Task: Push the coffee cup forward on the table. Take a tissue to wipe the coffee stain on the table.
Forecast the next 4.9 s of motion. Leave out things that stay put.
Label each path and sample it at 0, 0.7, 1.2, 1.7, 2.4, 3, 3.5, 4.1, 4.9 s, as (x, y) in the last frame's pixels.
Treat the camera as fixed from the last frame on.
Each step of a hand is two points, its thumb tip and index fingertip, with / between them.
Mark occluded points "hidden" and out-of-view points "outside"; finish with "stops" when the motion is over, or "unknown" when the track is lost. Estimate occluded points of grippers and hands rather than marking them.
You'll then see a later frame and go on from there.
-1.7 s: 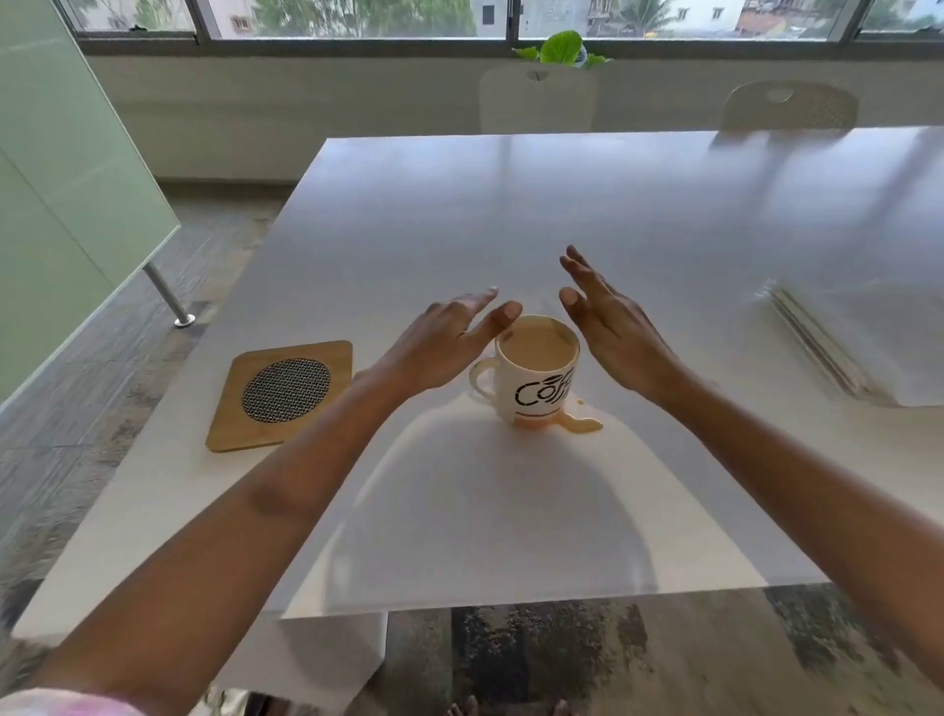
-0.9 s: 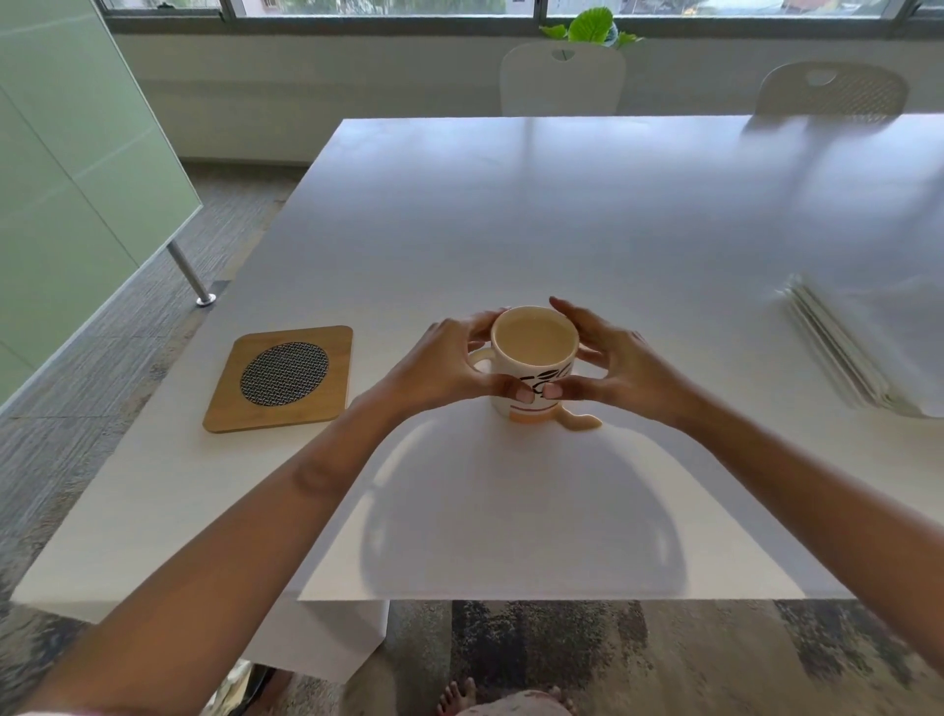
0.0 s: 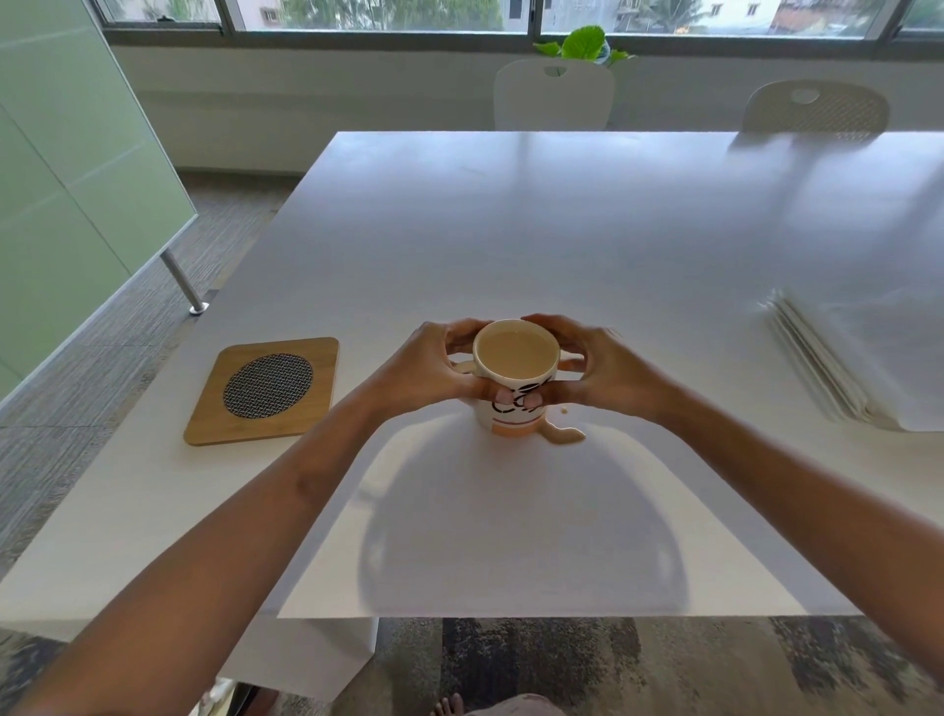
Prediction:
white and orange coffee mug: (515, 376) (498, 330) (476, 310) (462, 300) stops
left hand: (508, 393)/(508, 331) (488, 341)/(494, 284) (463, 324)/(470, 271) (454, 311)/(463, 261) (453, 313)/(462, 269) (459, 266)/(445, 220) (644, 220)/(633, 181) (827, 323)/(858, 289) (858, 309)/(859, 312)
right hand: (525, 396)/(518, 325) (508, 345)/(502, 277) (489, 323)/(481, 263) (479, 311)/(469, 259) (478, 312)/(472, 262) (512, 283)/(522, 245) (747, 264)/(756, 248) (850, 361)/(877, 357) (925, 340)/(907, 346)

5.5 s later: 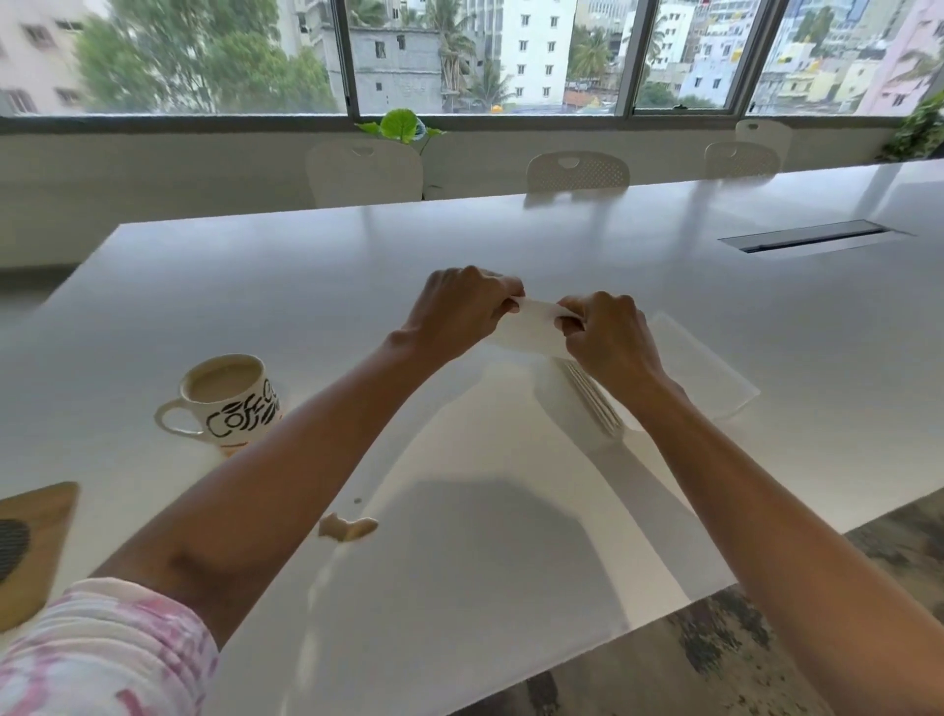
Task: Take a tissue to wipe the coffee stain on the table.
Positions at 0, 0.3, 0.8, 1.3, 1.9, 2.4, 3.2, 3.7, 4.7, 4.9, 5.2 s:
white paper tissue: (543, 325) (455, 346) (339, 477) (328, 517) (353, 491) (354, 518) (368, 499) (321, 554) (336, 512) (359, 492) (380, 484)
left hand: (512, 298)/(511, 298) (418, 331)/(421, 327) (319, 524)/(328, 512) (325, 597)/(328, 565) (321, 488)/(325, 450) (323, 514)/(320, 463) (340, 491)/(335, 446) (289, 546)/(278, 492) (175, 540)/(145, 506) (176, 540)/(146, 507) (184, 536)/(155, 505)
right hand: (571, 317)/(561, 327) (481, 337)/(471, 347) (389, 506)/(364, 496) (351, 600)/(359, 557) (335, 487)/(363, 442) (335, 514)/(360, 462) (352, 493)/(373, 444) (301, 551)/(313, 488) (301, 529)/(300, 483) (332, 503)/(329, 466) (364, 512)/(347, 477)

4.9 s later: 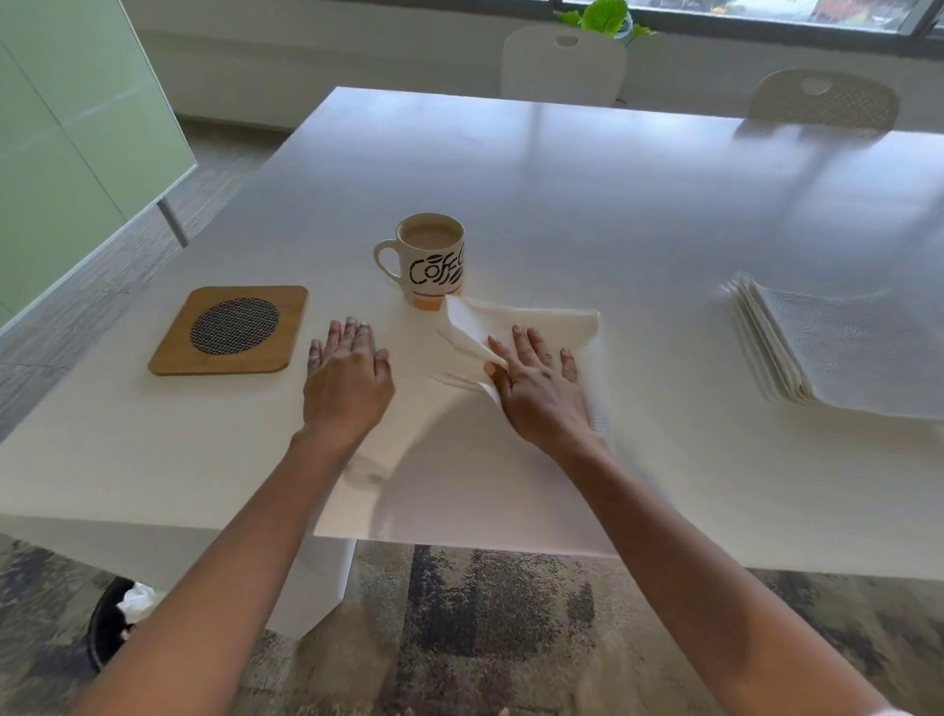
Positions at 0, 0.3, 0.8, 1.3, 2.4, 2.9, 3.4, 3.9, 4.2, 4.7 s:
white paper tissue: (524, 362) (543, 362) (476, 380) (476, 413) (529, 377) (537, 395) (467, 401) (538, 321) (527, 346) (473, 369)
left hand: (376, 351)/(357, 320) (381, 350)/(362, 320) (380, 348)/(364, 320) (379, 349)/(364, 323) (384, 351)/(363, 321) (390, 348)/(367, 318) (401, 347)/(366, 317) stops
right hand: (497, 364)/(496, 334) (520, 382)/(510, 349) (496, 409)/(457, 396) (470, 402)/(476, 438) (512, 360)/(507, 326) (564, 402)/(531, 398) (495, 402)/(463, 392) (545, 314)/(530, 298) (554, 344)/(523, 341) (445, 388)/(440, 375)

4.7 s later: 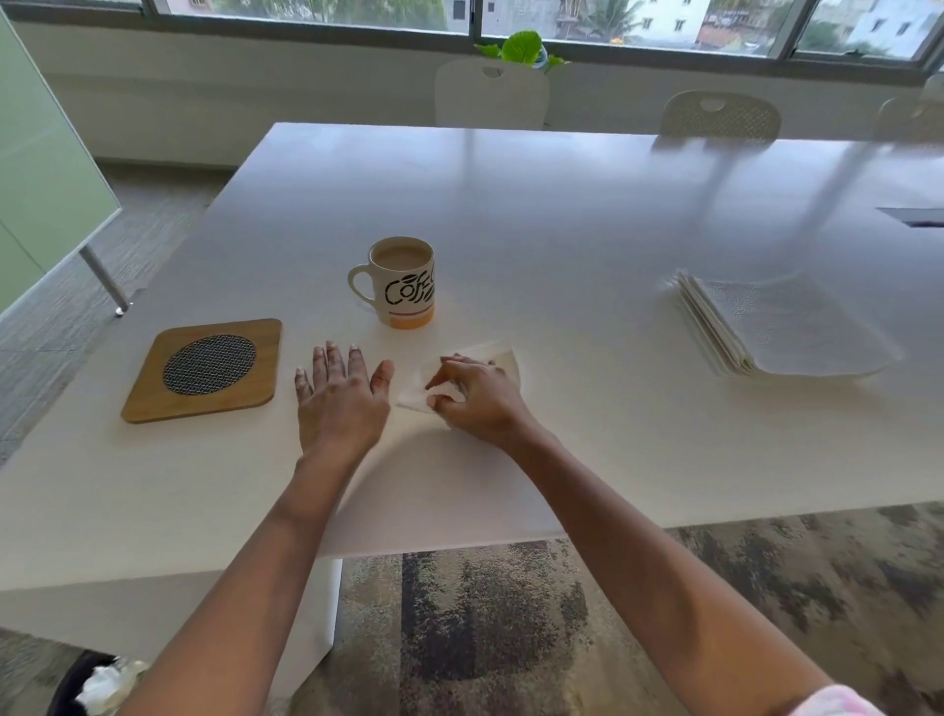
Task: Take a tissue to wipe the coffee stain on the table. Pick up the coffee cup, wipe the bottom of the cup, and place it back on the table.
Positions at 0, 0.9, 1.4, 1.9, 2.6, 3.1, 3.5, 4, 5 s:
white and orange coffee mug: (403, 282) (403, 282) (403, 282) (404, 281) (403, 278) (401, 271) (390, 217) (403, 209) (406, 224)
white paper tissue: (460, 378) (502, 426) (455, 378) (496, 316) (487, 300) (488, 299) (471, 287) (408, 276) (418, 288)
left hand: (383, 363)/(348, 344) (390, 366)/(345, 342) (385, 328)/(325, 293) (398, 290)/(371, 272) (395, 290)/(396, 285) (392, 279)/(391, 272) (385, 219)/(378, 220) (396, 213)/(387, 212) (399, 226)/(385, 228)
right hand: (435, 400)/(428, 388) (519, 424)/(494, 410) (460, 376)/(449, 334) (498, 315)/(484, 293) (494, 303)/(472, 279) (499, 297)/(481, 275) (488, 293)/(470, 259) (423, 282)/(410, 251) (440, 258)/(432, 252)

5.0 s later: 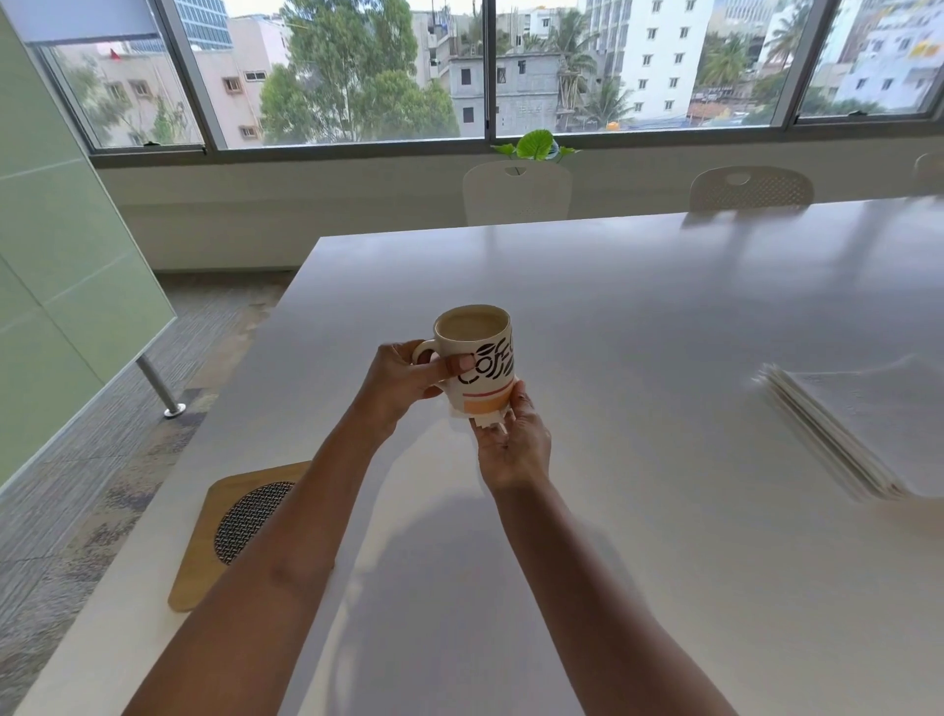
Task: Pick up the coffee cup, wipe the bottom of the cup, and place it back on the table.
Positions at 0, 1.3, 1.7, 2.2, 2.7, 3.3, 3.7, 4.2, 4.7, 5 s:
white and orange coffee mug: (476, 360) (466, 364) (462, 358) (448, 349) (431, 365) (432, 372) (436, 376) (439, 379) stops
white paper tissue: (487, 419) (476, 435) (461, 443) (411, 479) (509, 389) (497, 398) (497, 414) (496, 436) (487, 477) (486, 518)
left hand: (468, 361)/(456, 369) (462, 369)/(448, 375) (457, 364)/(445, 369) (443, 352)/(431, 356) (429, 371)/(419, 374) (432, 379)/(423, 375) (436, 384)/(427, 380) (440, 386)/(426, 386) (443, 392)/(435, 385) (443, 395)/(434, 391)
right hand: (509, 385)/(498, 378) (496, 395)/(493, 401) (494, 395)/(480, 398) (418, 443)/(398, 441) (526, 401)/(501, 381) (510, 429)/(481, 418) (511, 446)/(484, 429) (512, 468)/(476, 451) (513, 498)/(471, 492) (522, 513)/(476, 512)

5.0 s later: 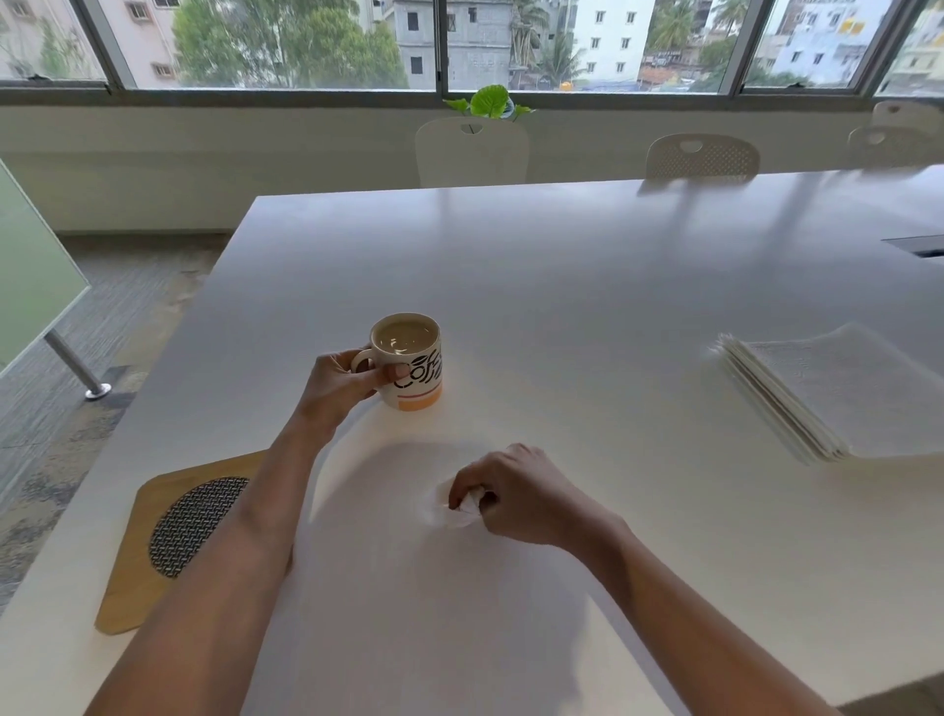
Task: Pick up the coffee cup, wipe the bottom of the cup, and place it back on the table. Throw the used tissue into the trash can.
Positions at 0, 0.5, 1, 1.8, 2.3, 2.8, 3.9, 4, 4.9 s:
white paper tissue: (456, 505) (549, 501) (450, 435) (292, 474) (122, 547) outside outside stops
left hand: (405, 375)/(396, 372) (371, 370)/(347, 362) (386, 414)/(375, 418) (241, 509)/(254, 477) outside outside outside outside outside
right hand: (494, 498)/(445, 499) (539, 492)/(528, 512) (456, 441)/(433, 428) (240, 491)/(224, 470) outside outside outside outside outside

